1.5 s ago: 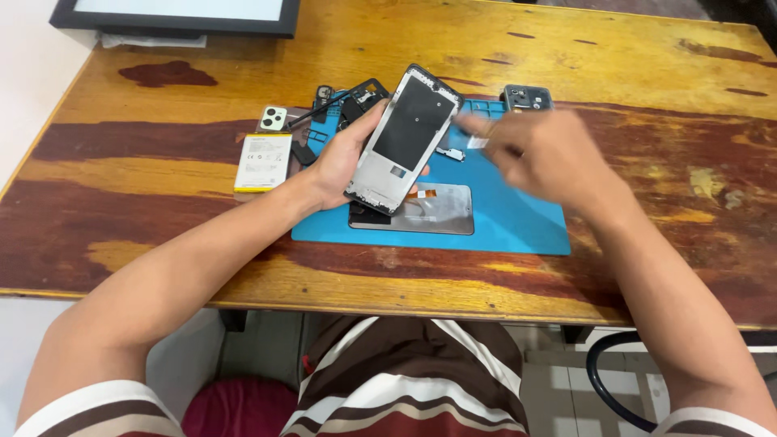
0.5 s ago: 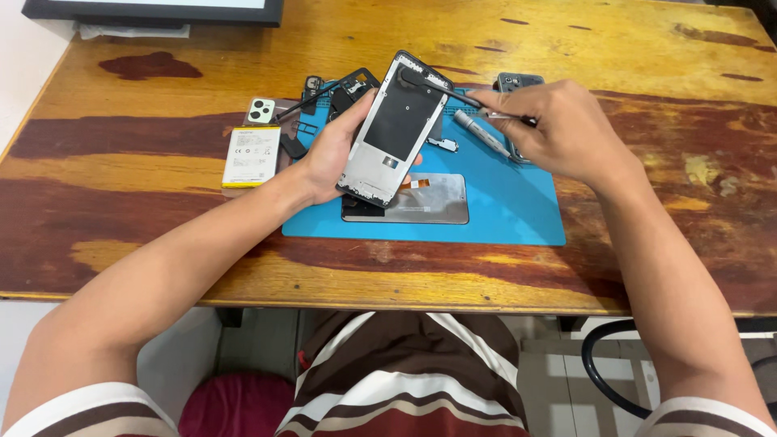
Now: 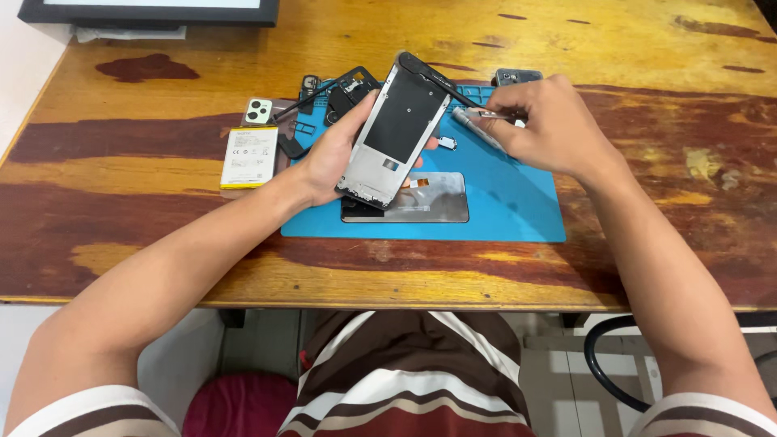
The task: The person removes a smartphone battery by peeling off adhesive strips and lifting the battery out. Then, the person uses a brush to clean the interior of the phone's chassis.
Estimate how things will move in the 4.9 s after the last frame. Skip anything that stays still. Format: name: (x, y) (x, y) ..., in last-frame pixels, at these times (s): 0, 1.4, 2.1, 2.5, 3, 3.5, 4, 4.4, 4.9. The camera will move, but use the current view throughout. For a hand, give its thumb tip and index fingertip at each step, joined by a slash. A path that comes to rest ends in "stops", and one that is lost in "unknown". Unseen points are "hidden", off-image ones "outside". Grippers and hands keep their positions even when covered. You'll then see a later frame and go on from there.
smartphone chassis: (395, 131) (394, 124) (414, 150) (419, 150) (408, 160) (415, 159) (422, 158) (416, 161) (387, 151)
black cleaning brush: (459, 95) (476, 102) (497, 62) (509, 65) (489, 72) (484, 76) (489, 66) (486, 68) (462, 93)
metal tweezers: (490, 114) (513, 116) (513, 83) (525, 79) (508, 94) (506, 101) (511, 109) (502, 117) hidden
left hand: (372, 90)/(430, 110) (368, 88)/(426, 109) (386, 108)/(453, 132) (389, 110)/(452, 127) (382, 108)/(450, 130) (393, 119)/(433, 103) (410, 130)/(432, 117) (409, 121)/(393, 128) (385, 102)/(365, 113)
right hand: (488, 120)/(489, 120) (495, 124)/(523, 135) (488, 92)/(480, 110) (495, 91)/(493, 117) (479, 103)/(480, 137) (466, 120)/(472, 135) (468, 122)/(473, 135) (459, 130)/(467, 143) (477, 124)/(478, 147)

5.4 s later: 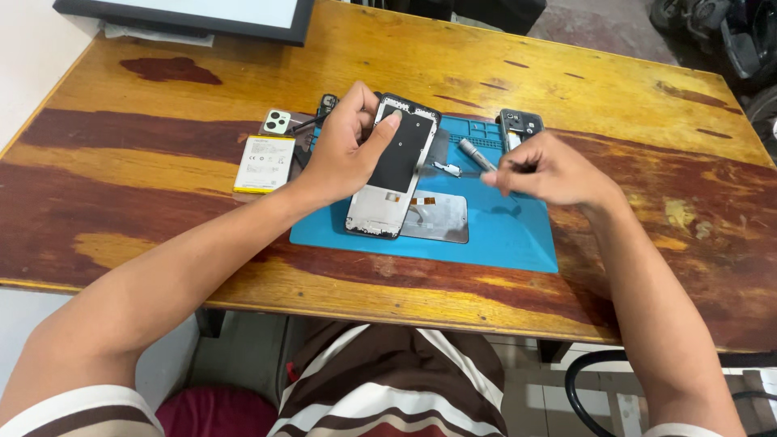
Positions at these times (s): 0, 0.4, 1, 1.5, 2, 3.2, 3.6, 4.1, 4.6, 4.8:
smartphone chassis: (392, 165) (391, 166) (391, 167) (394, 168) (391, 168) (390, 165) (388, 167) (399, 169) (353, 139) (347, 150)
black cleaning brush: (471, 175) (460, 147) (466, 133) (466, 140) (466, 134) (431, 227) (418, 231) (495, 118) (449, 165) (447, 168)
left hand: (394, 122)/(376, 125) (394, 123)/(377, 124) (396, 120)/(378, 124) (399, 123)/(380, 126) (394, 121)/(376, 125) (392, 121)/(377, 123) (392, 122)/(377, 124) (397, 119)/(398, 123) (321, 67)/(350, 99) (311, 77)/(351, 108)
right hand: (493, 178)/(506, 194) (485, 162)/(501, 184) (485, 150)/(503, 173) (484, 154)/(506, 181) (487, 151)/(513, 177) (445, 237)/(475, 241) (438, 242)/(471, 242) (512, 136)/(531, 153) (464, 181)/(482, 178) (463, 183)/(484, 183)

